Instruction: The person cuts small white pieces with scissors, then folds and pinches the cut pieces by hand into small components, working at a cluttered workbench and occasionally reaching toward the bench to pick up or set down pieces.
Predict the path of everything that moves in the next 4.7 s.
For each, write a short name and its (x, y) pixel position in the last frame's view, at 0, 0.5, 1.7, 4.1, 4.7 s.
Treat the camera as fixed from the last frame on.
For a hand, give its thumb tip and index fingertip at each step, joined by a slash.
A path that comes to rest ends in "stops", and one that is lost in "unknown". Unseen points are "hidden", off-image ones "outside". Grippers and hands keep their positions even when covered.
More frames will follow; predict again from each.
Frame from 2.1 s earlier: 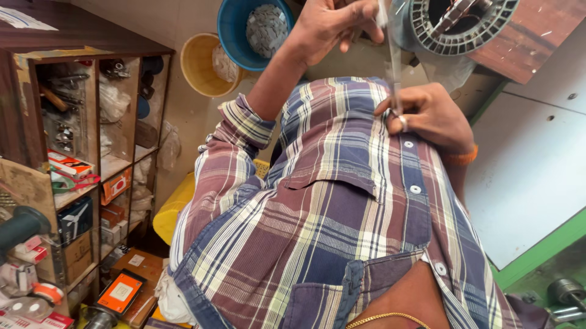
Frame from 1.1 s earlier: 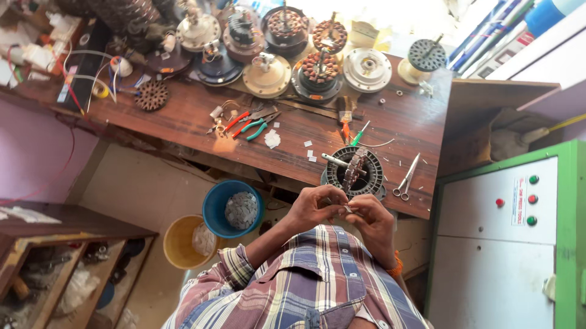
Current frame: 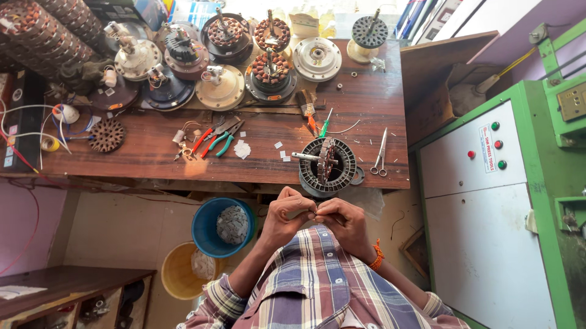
left hand: (315, 216)/(315, 210) (309, 210)/(303, 211) (313, 211)/(314, 202) (327, 155)/(320, 147) (324, 160)/(321, 151)
right hand: (318, 218)/(319, 213) (312, 210)/(314, 201) (320, 208)/(320, 205) (327, 155)/(333, 158) (324, 157)/(328, 155)

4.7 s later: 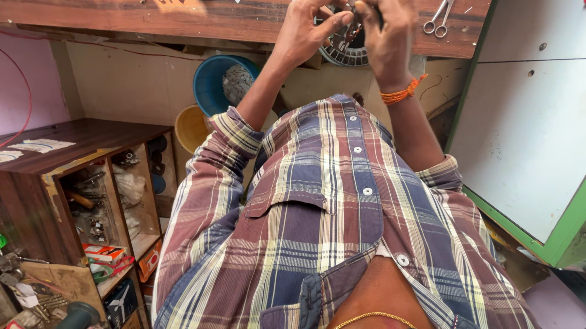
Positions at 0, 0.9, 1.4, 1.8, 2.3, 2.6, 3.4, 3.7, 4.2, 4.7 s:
small white insulation piece: hidden hidden hidden (298, 7) (303, 63) (323, 81) (352, 66) (354, 73) (380, 79) (368, 74)
slotted fan stator with shaft: (349, 25) (358, 3) outside stops
right hand: (358, 3)/(364, 1) (438, 50)/(431, 45) (327, 68)/(326, 65) (289, 20)/outside (308, 65)/(308, 60) (328, 85)/(333, 81) (359, 70)/(363, 63) (357, 72)/(362, 68) (388, 74)/(393, 74) (373, 67)/(371, 61)

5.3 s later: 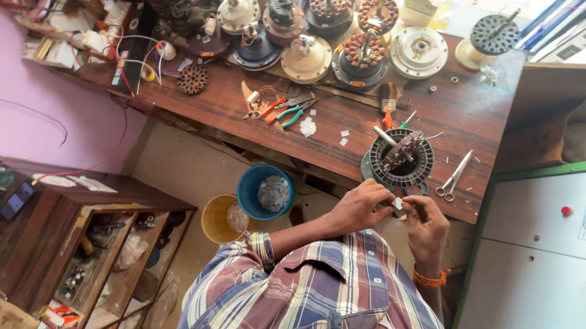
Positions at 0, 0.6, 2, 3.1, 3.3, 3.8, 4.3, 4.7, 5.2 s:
small white insulation piece: (397, 203) (397, 202) (393, 203) (393, 210) (391, 210) (387, 208) (386, 207) stops
left hand: (391, 211)/(392, 201) (391, 205)/(397, 201) (387, 201)/(389, 197) (386, 210)/(390, 203) (385, 211)/(389, 204) (377, 209)/(381, 203) (379, 211)/(385, 204) (384, 204)/(385, 198) (381, 203)/(382, 198)
right hand: (403, 202)/(403, 199) (400, 205)/(404, 200) (396, 206)/(401, 196) (392, 208)/(399, 213) (392, 207)/(398, 212) (387, 207)/(391, 206) stops

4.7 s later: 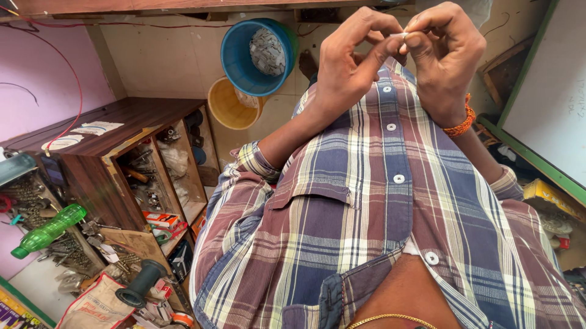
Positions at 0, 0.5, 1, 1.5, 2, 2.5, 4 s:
small white insulation piece: (402, 36) (405, 32) (401, 40) (389, 48) (407, 35) (422, 13) hidden
left hand: (403, 39)/(403, 29) (398, 36)/(400, 25) (394, 42)/(398, 33) (387, 50)/(387, 42) (394, 46)/(397, 35) (412, 18)/(410, 5) (411, 306)/(400, 277)
right hand: (410, 37)/(417, 27) (412, 32)/(414, 33) (407, 40)/(412, 34) (389, 48)/(399, 44) (412, 27)/(410, 27) (437, 6)/outside (396, 48)/(374, 40)

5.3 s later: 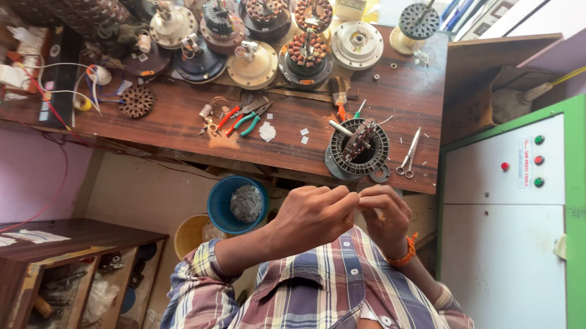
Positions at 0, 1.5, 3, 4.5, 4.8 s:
steel scissors: (410, 154) (410, 154) (405, 183) (328, 195) (331, 197)
small white insulation piece: hidden (351, 212) (324, 179) (318, 173) (320, 175)
left hand: (355, 215)/(350, 207) (342, 215)/(339, 199) (321, 179)/(320, 169) (313, 172)/(313, 167) (314, 173)/(315, 168)
right hand: (361, 205)/(367, 203) (360, 210)/(361, 205) (404, 187)/(420, 172) (338, 249)/(321, 232) (338, 251)/(320, 231)

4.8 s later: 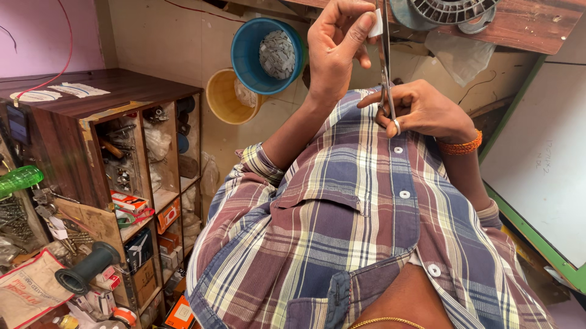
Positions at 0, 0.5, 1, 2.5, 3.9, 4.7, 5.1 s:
steel scissors: (385, 60) (386, 61) (385, 61) (470, 44) (466, 42) (384, 63) (378, 64)
small white insulation piece: (375, 24) (375, 24) (372, 25) (392, 79) (388, 55) (375, 31) (366, 34)
left hand: (367, 20)/(369, 11) (365, 19)/(367, 12) (363, 19)/(364, 14) (397, 82)/(405, 35) (386, 56)/(387, 31) (368, 30)/(381, 17) (360, 33)/(372, 21)
right hand: (381, 135)/(362, 106) (382, 133)/(364, 106) (385, 126)/(366, 105) (401, 80)/(411, 67) (397, 89)/(400, 62) (388, 144)/(367, 119) (382, 141)/(369, 122)

